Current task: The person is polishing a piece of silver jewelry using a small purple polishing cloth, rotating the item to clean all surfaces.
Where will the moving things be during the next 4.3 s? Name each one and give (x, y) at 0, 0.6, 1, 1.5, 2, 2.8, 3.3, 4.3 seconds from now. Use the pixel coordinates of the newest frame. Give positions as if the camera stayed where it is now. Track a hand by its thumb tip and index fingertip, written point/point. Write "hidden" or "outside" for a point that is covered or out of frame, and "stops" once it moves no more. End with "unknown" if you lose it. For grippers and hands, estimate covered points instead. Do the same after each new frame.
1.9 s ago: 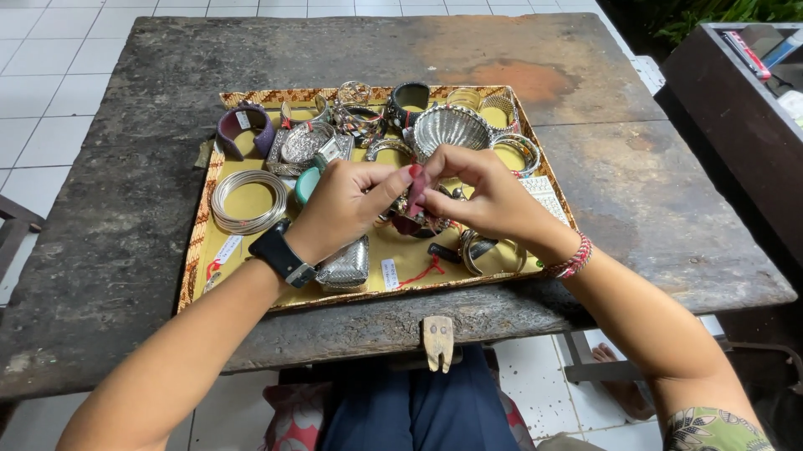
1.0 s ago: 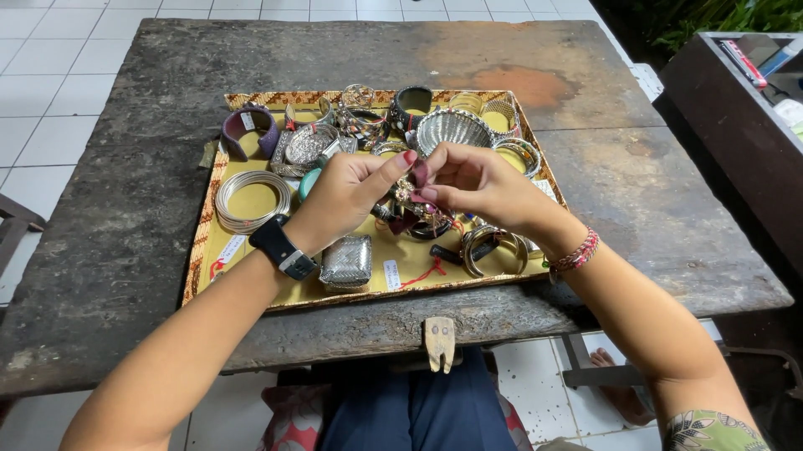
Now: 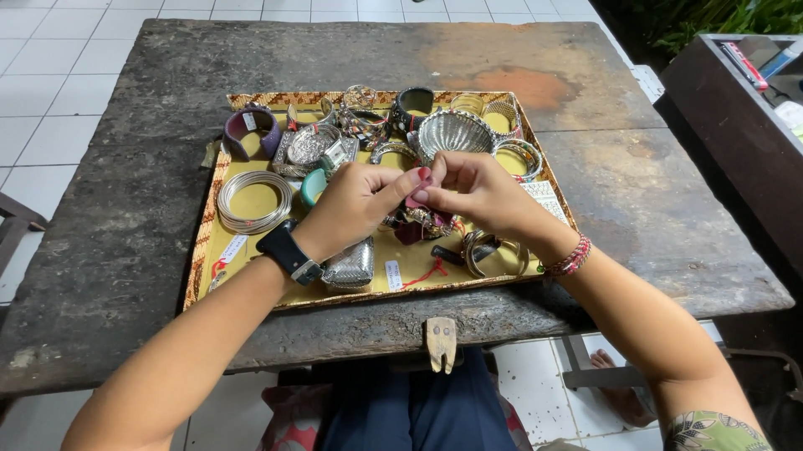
purple polishing cloth: (418, 202) (417, 197) (421, 189) (421, 194) (425, 205) (425, 216) (408, 221) (400, 211)
left hand: (425, 169)/(390, 220) (424, 165)/(377, 216) (410, 157)/(362, 203) (414, 159)/(370, 208) (425, 170)/(377, 217) (420, 178)/(383, 212) (416, 169)/(384, 211) (409, 157)/(382, 205)
right hand: (418, 198)/(425, 194) (418, 199)/(422, 193) (427, 198)/(423, 188) (422, 197)/(421, 189) (423, 206)/(421, 200) (419, 205)/(416, 210) (414, 193)/(413, 194) (415, 183)/(409, 178)

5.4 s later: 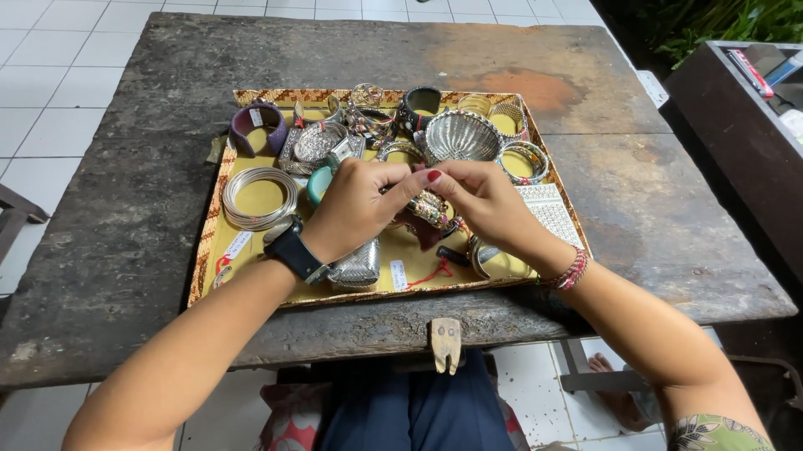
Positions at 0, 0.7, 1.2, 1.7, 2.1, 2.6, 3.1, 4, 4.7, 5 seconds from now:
ornate silver bracelet: (424, 207) (421, 206) (419, 207) (423, 212) (428, 217) (425, 217) (413, 203) (422, 227) (414, 225) (410, 225)
purple polishing cloth: (424, 229) (422, 225) (421, 225) (423, 231) (426, 235) (424, 236) (418, 220) (427, 245) (414, 233) (422, 200)
left hand: (430, 170)/(390, 213) (430, 164)/(382, 208) (428, 160)/(381, 208) (433, 169)/(382, 212) (436, 175)/(389, 217) (435, 171)/(388, 218) (415, 152)/(370, 201) (429, 178)/(397, 232) (423, 179)/(396, 210) (419, 184)/(396, 210)
right hand: (432, 174)/(421, 194) (422, 192)/(423, 194) (416, 193)/(419, 195) (422, 193)/(425, 197) (425, 200)/(427, 204) (426, 200)/(422, 208) (413, 201)/(413, 218) (426, 210)/(424, 225) (415, 213)/(408, 218) (413, 219)/(405, 221)

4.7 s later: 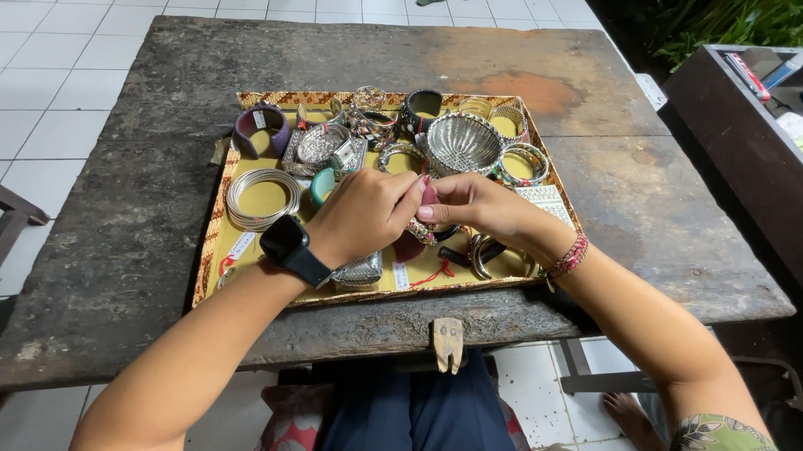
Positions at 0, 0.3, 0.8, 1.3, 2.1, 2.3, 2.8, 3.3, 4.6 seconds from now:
ornate silver bracelet: (417, 227) (413, 227) (425, 180) (426, 171) (419, 167) (413, 170) (421, 184) (423, 177) (418, 177)
purple polishing cloth: (417, 234) (424, 202) (431, 196) (424, 190) (418, 154) (421, 148) (424, 162) (429, 156) (440, 199)
left hand: (425, 181)/(399, 211) (421, 186)/(399, 211) (412, 162)/(406, 187) (415, 160)/(412, 180) (411, 156)/(406, 180) (410, 154)/(403, 177) (423, 171)/(413, 185) (418, 164)/(412, 178) (423, 158)/(420, 178)
right hand: (417, 215)/(411, 220) (415, 221)/(407, 222) (433, 164)/(433, 170) (436, 155)/(419, 157) (429, 172)/(417, 166) (431, 171)/(427, 163) (440, 162)/(426, 174) (443, 155)/(425, 151) (445, 162)/(436, 172)

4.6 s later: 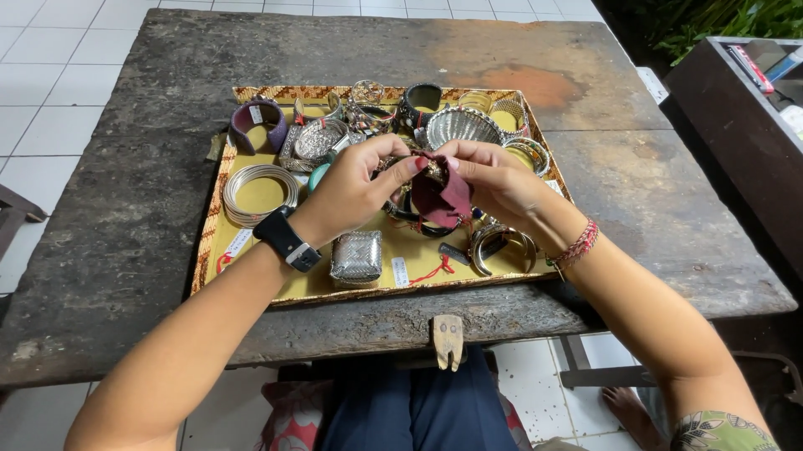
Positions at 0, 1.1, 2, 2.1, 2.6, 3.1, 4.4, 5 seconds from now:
ornate silver bracelet: (418, 173) (412, 183) (414, 189) (411, 189) (400, 195) (394, 209) (403, 193) (415, 197)
purple polishing cloth: (440, 195) (442, 208) (433, 208) (432, 209) (422, 213) (413, 227) (439, 227) (450, 215)
left hand: (423, 154)/(419, 174) (431, 176)/(424, 191) (428, 179)/(414, 182) (428, 179)/(413, 182) (416, 189)/(400, 187) (409, 191)/(390, 203) (438, 197)/(420, 215) (440, 209)/(415, 212)
right hand: (445, 157)/(435, 167) (435, 172)/(437, 190) (437, 179)/(431, 191) (435, 178)/(431, 191) (426, 181)/(420, 193) (420, 201)/(408, 205) (443, 199)/(440, 210) (452, 190)/(448, 208)

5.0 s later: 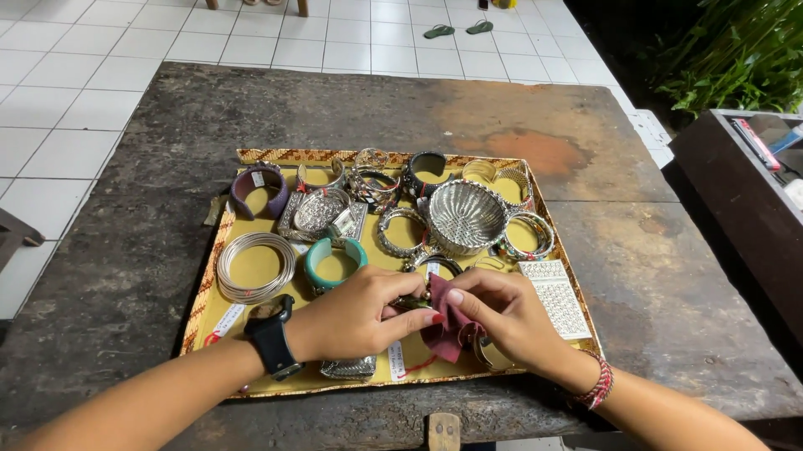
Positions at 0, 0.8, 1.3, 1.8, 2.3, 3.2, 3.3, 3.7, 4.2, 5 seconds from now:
ornate silver bracelet: (410, 301) (413, 301) (412, 310) (410, 317) (410, 321) (408, 317) (410, 312) (413, 319) (409, 309) (406, 297)
purple polishing cloth: (447, 319) (447, 317) (448, 324) (448, 329) (447, 336) (446, 330) (445, 325) (447, 334) (448, 323) (440, 310)
left hand: (437, 317)/(410, 315) (423, 308)/(417, 311) (421, 322)/(417, 314) (422, 332)/(414, 324) (419, 335)/(415, 324) (414, 329)/(419, 320) (416, 325)/(419, 317) (420, 330)/(427, 316) (421, 325)/(401, 319) (421, 310)/(397, 311)
right hand: (450, 294)/(445, 309) (448, 292)/(434, 297) (442, 305)/(435, 309) (441, 313)/(430, 316) (440, 322)/(436, 324) (438, 315)/(437, 319) (444, 307)/(439, 317) (439, 314)/(442, 323) (436, 299)/(453, 315) (437, 284)/(451, 306)

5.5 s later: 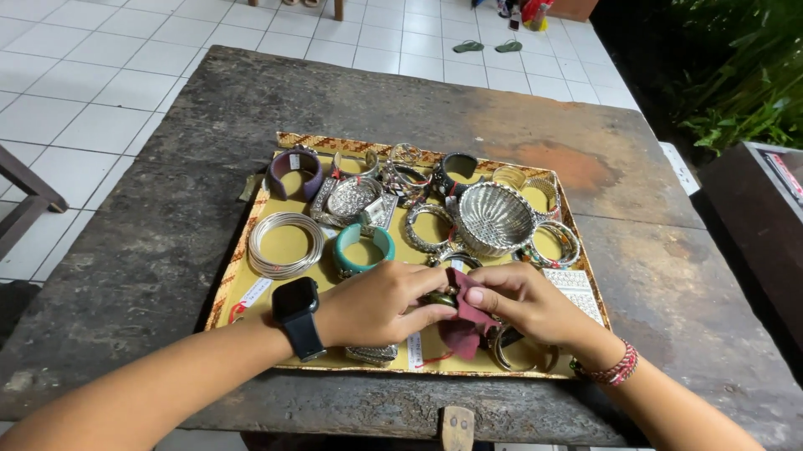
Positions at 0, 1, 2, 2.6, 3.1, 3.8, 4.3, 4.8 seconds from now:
ornate silver bracelet: (438, 298) (438, 308) (440, 314) (445, 308) (444, 308) (444, 317) stops
left hand: (447, 313)/(444, 300) (444, 324)/(447, 309) (449, 327)/(446, 313) (450, 321)/(443, 308) (449, 321)/(443, 305) (450, 330)/(444, 318) (452, 336)/(450, 316) (452, 328)/(447, 316)
right hand: (465, 298)/(465, 315) (466, 311)/(468, 320) (462, 314)/(471, 319) (467, 309)/(472, 324) (475, 306)/(474, 324) (466, 317)/(472, 326) stops

